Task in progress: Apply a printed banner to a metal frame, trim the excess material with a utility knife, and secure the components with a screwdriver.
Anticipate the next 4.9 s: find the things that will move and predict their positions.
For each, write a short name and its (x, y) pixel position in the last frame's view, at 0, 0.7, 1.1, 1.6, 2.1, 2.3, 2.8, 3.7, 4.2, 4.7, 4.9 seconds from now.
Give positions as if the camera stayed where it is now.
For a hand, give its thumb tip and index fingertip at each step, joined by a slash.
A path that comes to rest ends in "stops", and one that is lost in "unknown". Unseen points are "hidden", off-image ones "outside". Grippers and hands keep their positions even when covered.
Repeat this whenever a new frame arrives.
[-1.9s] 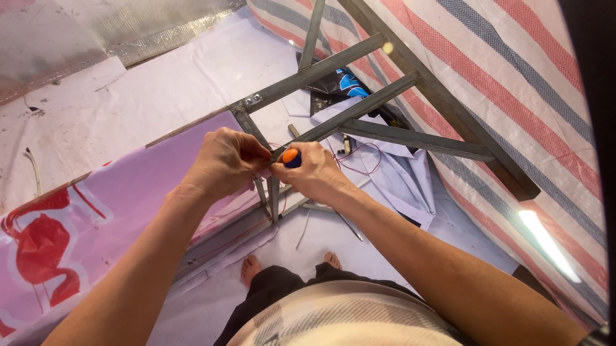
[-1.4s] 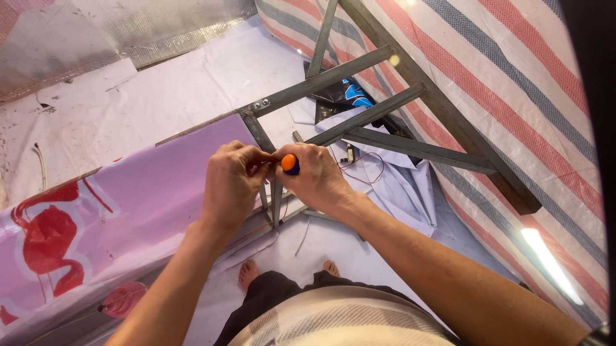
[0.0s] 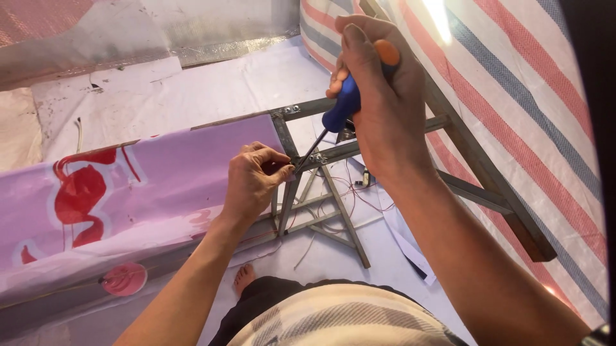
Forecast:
blue and orange screwdriver: (341, 111) (332, 102) (323, 97) (308, 95) (309, 96) (304, 95) (300, 96) (295, 97) (297, 97) stops
right hand: (352, 35)/(341, 31) (343, 20)/(334, 27) (329, 9)/(322, 25) (314, 37)/(306, 42) (291, 22)/(320, 37) (300, 8)/(290, 14) (276, 16)/(288, 35) (288, 18)/(284, 38) (298, 10)/(283, 40) (301, 10)/(284, 29) (305, 12)/(298, 27)

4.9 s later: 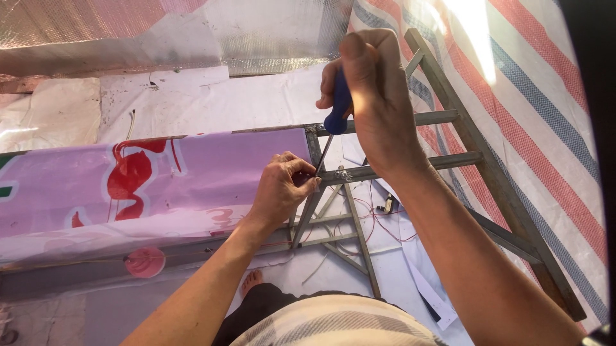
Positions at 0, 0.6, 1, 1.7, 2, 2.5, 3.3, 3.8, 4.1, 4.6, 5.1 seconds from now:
right hand: (353, 42)/(344, 53) (367, 41)/(323, 32) (343, 45)/(336, 53) (366, 38)/(317, 44) (332, 49)/(331, 60) (336, 46)/(326, 61) (344, 43)/(314, 49) (342, 49)/(324, 59) (346, 41)/(320, 53) (333, 41)/(333, 50) (334, 42)/(331, 55)

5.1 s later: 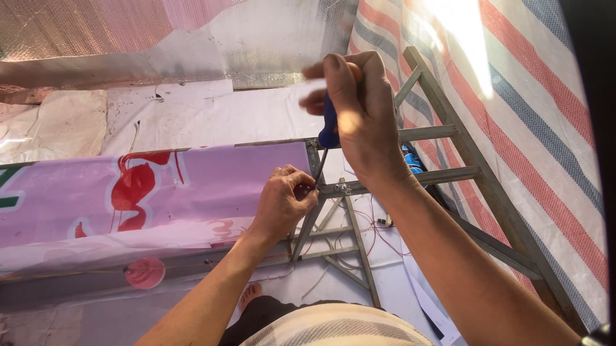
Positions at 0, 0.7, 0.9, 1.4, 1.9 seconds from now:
blue and orange screwdriver: (330, 128) (351, 110) (411, 88) (354, 209) (353, 220)
right hand: (332, 63)/(329, 74) (363, 51)/(370, 44) (424, 1)/(423, 19) (346, 219)/(350, 184) (351, 228)/(352, 182)

